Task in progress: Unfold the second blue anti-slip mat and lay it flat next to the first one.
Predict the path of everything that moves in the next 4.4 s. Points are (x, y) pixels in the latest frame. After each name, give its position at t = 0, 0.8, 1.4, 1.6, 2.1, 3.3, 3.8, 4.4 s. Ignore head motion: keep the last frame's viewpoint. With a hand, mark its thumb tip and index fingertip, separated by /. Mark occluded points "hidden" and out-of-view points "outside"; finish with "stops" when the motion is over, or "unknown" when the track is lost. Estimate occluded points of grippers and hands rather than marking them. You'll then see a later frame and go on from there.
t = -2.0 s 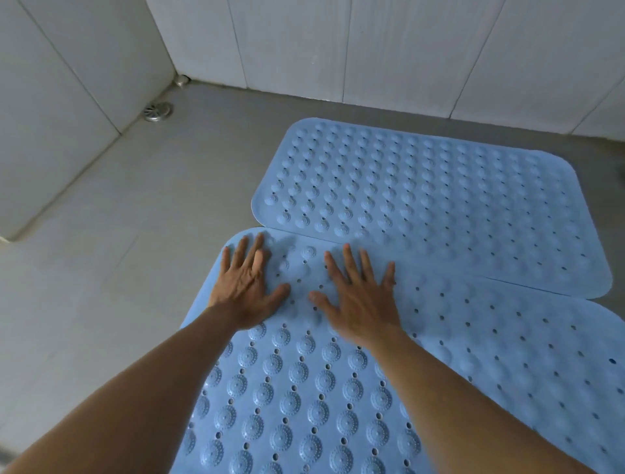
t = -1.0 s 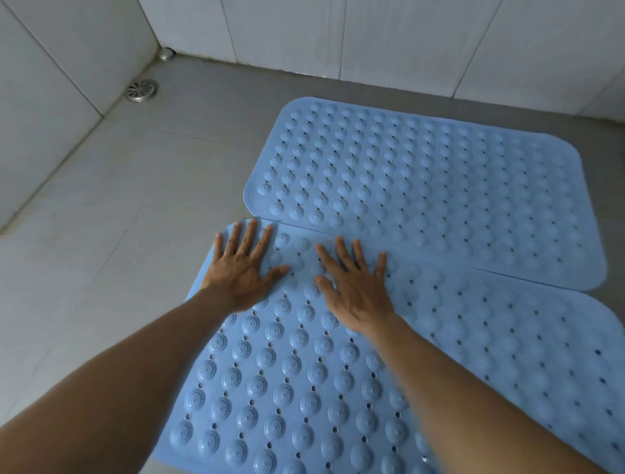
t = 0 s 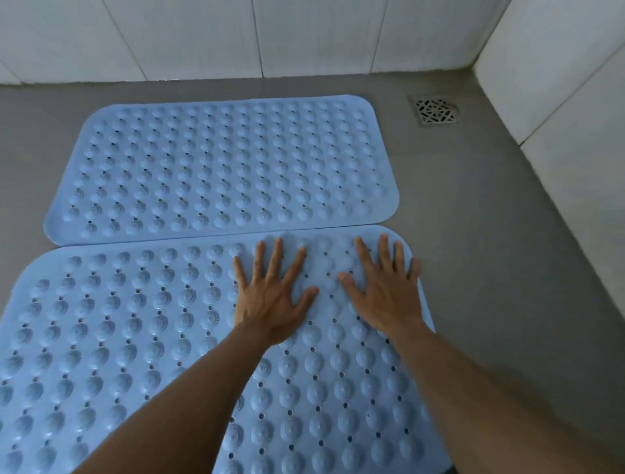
left hand: (315, 286)/(300, 244) (312, 280)/(299, 243) (236, 312)/(224, 273) (144, 363)/(134, 318) (46, 429)/(42, 378) (68, 401)/(57, 353) (228, 386)/(210, 333) (309, 382)/(282, 328)
right hand: (344, 272)/(364, 237) (346, 267)/(347, 237) (286, 296)/(304, 258) (195, 345)/(219, 296) (72, 449)/(109, 376) (94, 422)/(104, 374) (289, 389)/(309, 336) (337, 382)/(359, 328)

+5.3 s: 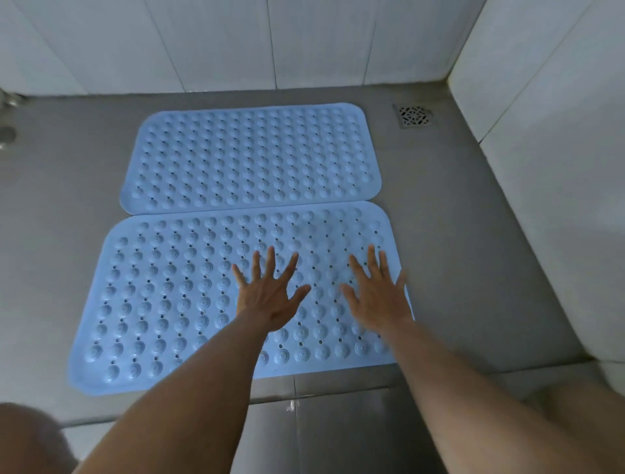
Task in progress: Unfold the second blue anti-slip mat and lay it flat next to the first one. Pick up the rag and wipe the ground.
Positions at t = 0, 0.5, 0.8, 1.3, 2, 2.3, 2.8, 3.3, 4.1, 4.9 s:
left hand: (310, 283)/(294, 250) outside unknown
right hand: (344, 280)/(354, 252) outside unknown

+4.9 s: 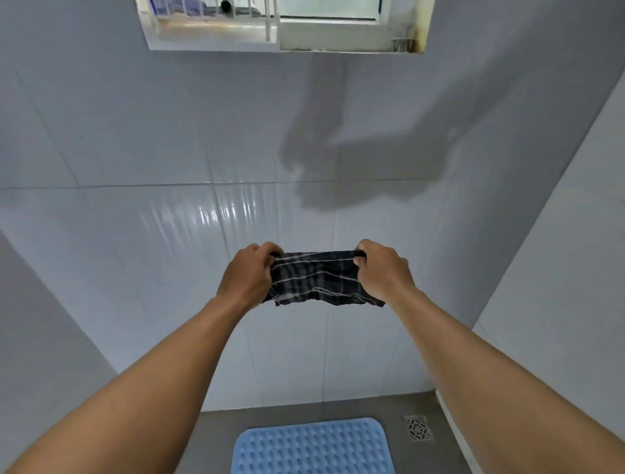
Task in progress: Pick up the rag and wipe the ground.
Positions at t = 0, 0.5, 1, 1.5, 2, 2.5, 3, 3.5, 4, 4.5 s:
dark plaid rag: (315, 277) (271, 328) (260, 367) (262, 412) (263, 432) (261, 425) (270, 423) (287, 421) (309, 419) (325, 418)
left hand: (267, 253)/(281, 253) (219, 309)/(232, 308) (221, 352)/(232, 350) (231, 407)/(240, 407) (237, 423)/(240, 423) (251, 426)/(250, 414) (267, 426)/(258, 412) (284, 424)/(276, 410) (308, 422)/(299, 409) (325, 420)/(316, 407)
right hand: (368, 258)/(358, 258) (298, 307)/(297, 307) (280, 349)/(279, 350) (276, 405)/(274, 408) (275, 422)/(276, 421) (263, 427)/(268, 413) (274, 425)/(277, 411) (291, 424)/(295, 409) (315, 421)/(318, 407) (334, 419)/(335, 405)

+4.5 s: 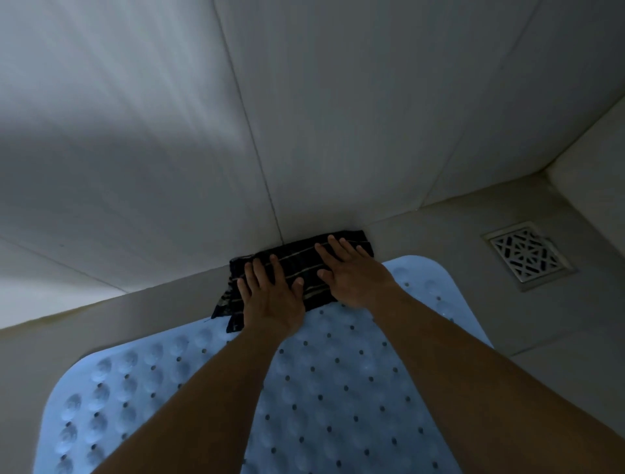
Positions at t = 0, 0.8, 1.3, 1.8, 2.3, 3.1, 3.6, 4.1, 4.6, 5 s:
dark plaid rag: (301, 272) (349, 253) (377, 246) (439, 247) (481, 264) (484, 274) (541, 321) (555, 324) stops
left hand: (297, 276)/(270, 254) (352, 258)/(319, 239) (380, 252)/(350, 230) (438, 245)/(419, 218) (471, 260)/(476, 229) (476, 265)/(482, 234) (532, 313)/(520, 272) (539, 315)/(520, 277) (546, 315)/(525, 277) (551, 315)/(530, 276)
right hand: (322, 269)/(318, 240) (373, 252)/(368, 224) (399, 249)/(397, 221) (453, 257)/(470, 233) (489, 288)/(518, 272) (492, 293)/(532, 284) (560, 341)/(591, 319) (589, 333)/(608, 308) (581, 334)/(600, 307) (581, 332)/(597, 300)

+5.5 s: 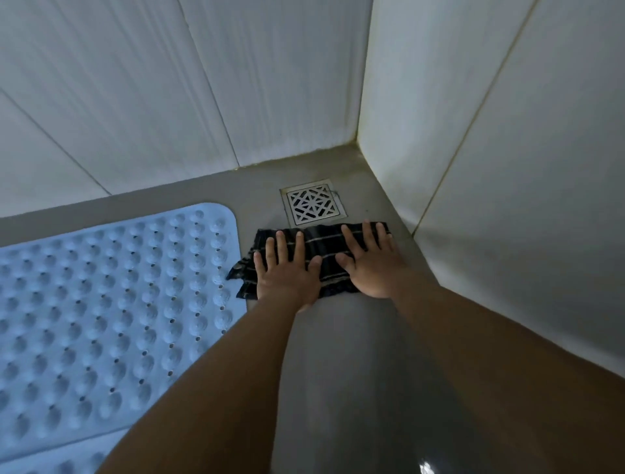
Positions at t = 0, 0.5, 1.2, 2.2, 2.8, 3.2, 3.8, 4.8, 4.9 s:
dark plaid rag: (319, 256) (321, 251) (348, 330) (383, 439) outside outside outside outside outside
left hand: (317, 255)/(297, 230) (318, 252)/(298, 228) (337, 336)/(312, 301) (386, 454)/(342, 402) outside outside outside outside outside
right hand: (338, 252)/(346, 224) (339, 246)/(343, 219) (370, 330)/(369, 290) (420, 444)/(416, 387) outside outside outside outside outside

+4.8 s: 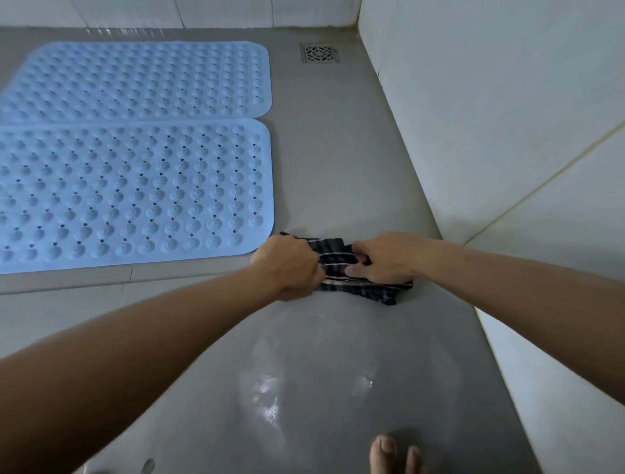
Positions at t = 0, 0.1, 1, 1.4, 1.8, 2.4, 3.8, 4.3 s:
dark plaid rag: (337, 267) (338, 267) (270, 286) (230, 293) (164, 299) (65, 301) outside outside
left hand: (319, 260)/(302, 265) (329, 258)/(322, 255) (268, 296)/(250, 260) (223, 298)/(206, 264) (154, 307)/(141, 273) (43, 314)/(44, 278) outside outside
right hand: (349, 266)/(365, 262) (350, 262)/(359, 251) (286, 292)/(291, 262) (241, 300)/(258, 268) (169, 308)/(194, 269) (79, 316)/(109, 284) outside outside

